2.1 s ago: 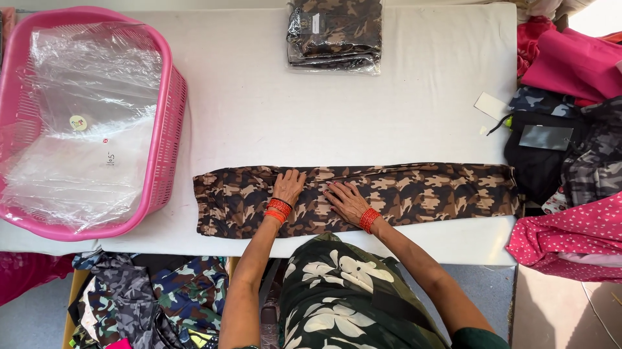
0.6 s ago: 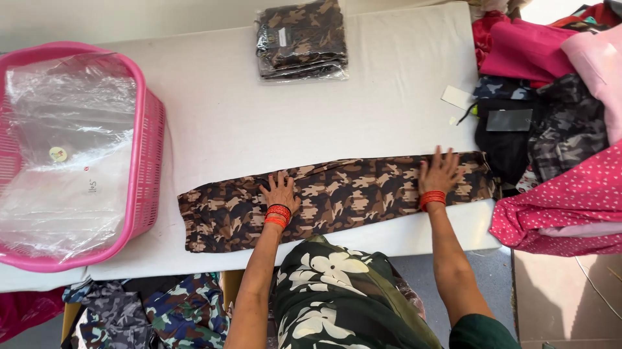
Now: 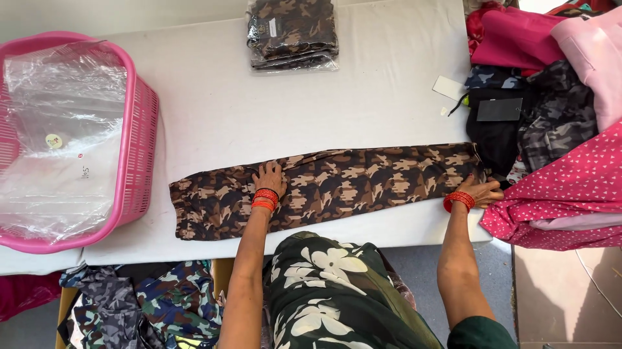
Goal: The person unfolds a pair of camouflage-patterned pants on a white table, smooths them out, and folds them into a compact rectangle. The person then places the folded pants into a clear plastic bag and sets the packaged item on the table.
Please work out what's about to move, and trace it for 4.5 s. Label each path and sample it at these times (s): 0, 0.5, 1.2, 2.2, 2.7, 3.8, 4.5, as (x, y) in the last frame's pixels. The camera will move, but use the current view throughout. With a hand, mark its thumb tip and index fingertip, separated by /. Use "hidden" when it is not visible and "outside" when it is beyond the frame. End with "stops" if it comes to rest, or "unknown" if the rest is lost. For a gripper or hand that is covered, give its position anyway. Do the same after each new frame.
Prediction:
brown camouflage pants: (328, 188) (330, 186) (275, 196) (261, 187) (260, 189) (329, 174) (335, 171)
left hand: (284, 185)/(278, 167) (281, 179)/(278, 163) (251, 162)/(263, 166) (207, 191)/(205, 193) (210, 198)/(184, 204) (321, 184)/(313, 162) (330, 165)/(317, 144)
right hand: (473, 177)/(494, 181) (482, 169)/(491, 173) (263, 205)/(267, 195) (325, 196)/(324, 174) (323, 174)/(337, 169) (334, 187)/(337, 163) (373, 158)/(391, 138)

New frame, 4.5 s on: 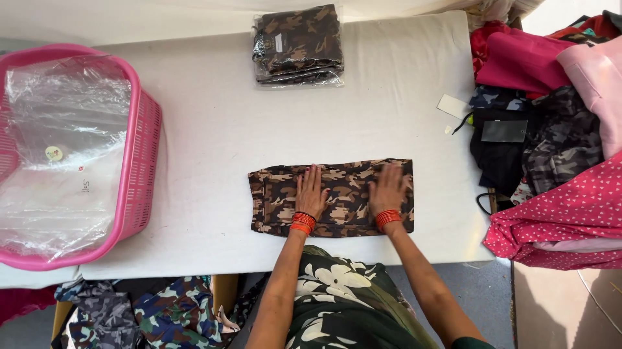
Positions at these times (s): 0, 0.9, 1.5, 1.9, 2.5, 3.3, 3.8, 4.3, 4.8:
brown camouflage pants: (332, 198) (326, 205) (319, 202) (294, 202) (290, 202) (287, 201) (287, 202) (285, 201) (284, 157)
left hand: (327, 190)/(314, 168) (272, 208)/(251, 210) (305, 197)/(312, 183) (292, 213)/(317, 205) (268, 248)/(272, 246) (284, 190)/(273, 171) (271, 205)/(258, 188) (260, 205)/(251, 205) (304, 188)/(304, 178)
right hand: (370, 183)/(387, 164) (387, 190)/(402, 188) (387, 188)/(390, 183) (298, 198)/(301, 178) (275, 216)/(273, 199) (318, 239)/(311, 216) (304, 184)/(316, 161) (319, 218)/(327, 197) (357, 210)/(354, 204)

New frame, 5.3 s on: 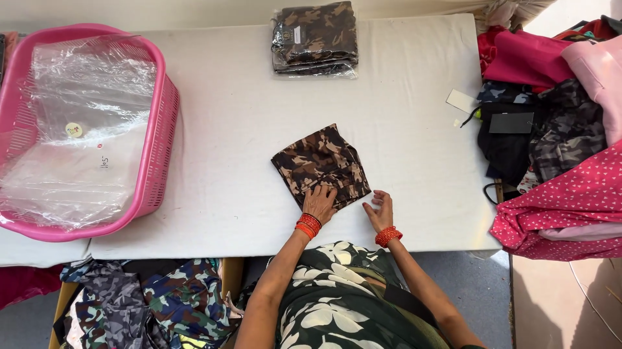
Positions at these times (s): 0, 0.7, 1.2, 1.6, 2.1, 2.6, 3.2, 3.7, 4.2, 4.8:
left hand: (338, 209)/(334, 191) (314, 179)/(319, 168) (324, 171)/(328, 169) (337, 174)/(342, 167) (326, 172)/(322, 176) (314, 149)/(315, 153) (307, 165)/(307, 169) (313, 155)/(320, 155) (313, 153)/(315, 150) (322, 174)/(320, 171)
right hand: (365, 202)/(373, 191) (354, 171)/(353, 166) (364, 170)/(365, 162) (367, 179)/(368, 166) (370, 176)/(371, 164) (367, 170)/(364, 163) (372, 168)/(372, 166) (357, 182)/(363, 173) (365, 184)/(364, 180) (362, 190)/(371, 182)

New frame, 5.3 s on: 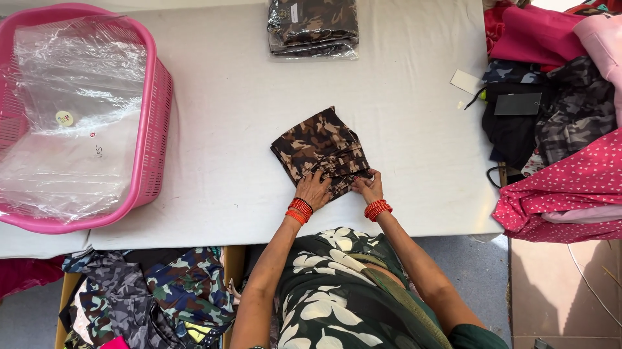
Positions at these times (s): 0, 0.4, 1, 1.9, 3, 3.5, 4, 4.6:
clear plastic bag with stickers: (72, 150) (72, 150) (72, 150) (69, 153) (242, 129) (258, 158) (248, 167) (239, 177)
left hand: (328, 196)/(328, 179) (319, 179)/(325, 163) (298, 177)/(300, 162) (156, 148)/(146, 132) (248, 170)/(269, 168) (258, 189)/(258, 180) (290, 207)/(266, 194) (303, 208)/(281, 186)
right hand: (357, 178)/(367, 169) (360, 173)/(359, 169) (343, 181)/(347, 160) (334, 189)/(335, 168) (341, 178)/(343, 163) (348, 169)/(368, 153) (351, 169)/(362, 167) (332, 172)/(351, 159)

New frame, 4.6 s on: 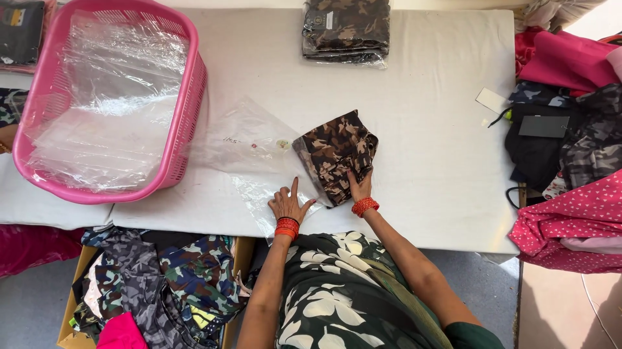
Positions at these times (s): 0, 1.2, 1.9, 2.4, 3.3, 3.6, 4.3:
brown camouflage pants: (336, 157) (417, 174) stops
clear plastic bag with stickers: (257, 165) (275, 155) (262, 152) (292, 158) (278, 167) (280, 166) (282, 156)
left hand: (315, 203)/(295, 180) (305, 201)/(303, 200) (268, 153)/(295, 136) (251, 171)/(255, 166) (335, 196)/(330, 182) (325, 191)/(325, 184) (320, 188)/(324, 175)
right hand: (347, 171)/(367, 161) (385, 187)/(390, 175) (340, 172)/(325, 163) (346, 199)/(324, 198) (352, 188)/(344, 184) (352, 188)/(346, 184) (435, 183)/(477, 181)

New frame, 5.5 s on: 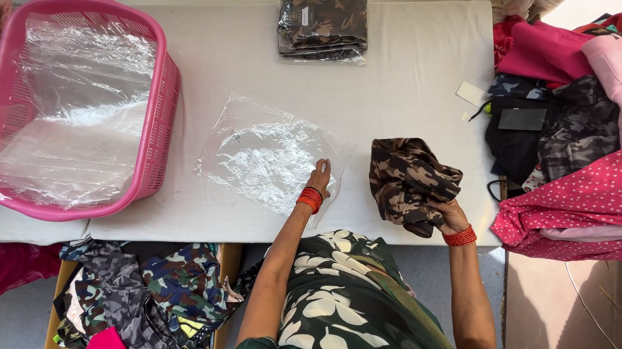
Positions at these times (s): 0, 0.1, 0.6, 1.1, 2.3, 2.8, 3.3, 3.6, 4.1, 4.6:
brown camouflage pants: (413, 184) (401, 183) (358, 180) (363, 183) (361, 189) (362, 184) (353, 178) (328, 178) (303, 163) (306, 168)
clear plastic bag with stickers: (274, 157) (276, 155) (276, 152) (276, 152) (281, 154) (280, 151) (297, 169) (299, 161) (299, 157) (298, 156)
left hand: (328, 197)/(327, 160) (329, 196)/(330, 159) (323, 193)/(327, 166) (317, 190)/(327, 168) (323, 182)/(327, 162) (319, 186)/(330, 156) (342, 201)/(357, 167) (344, 204)/(361, 171) (344, 206)/(360, 174) (339, 209)/(353, 180)
right hand: (428, 199)/(428, 185) (418, 197)/(416, 183) (379, 202)/(380, 187) (398, 182)/(409, 166) (355, 218)/(350, 193) (367, 197)/(350, 184) (357, 193)/(349, 180) (342, 200)/(340, 179) (321, 178)/(317, 149) (342, 186)/(356, 160)

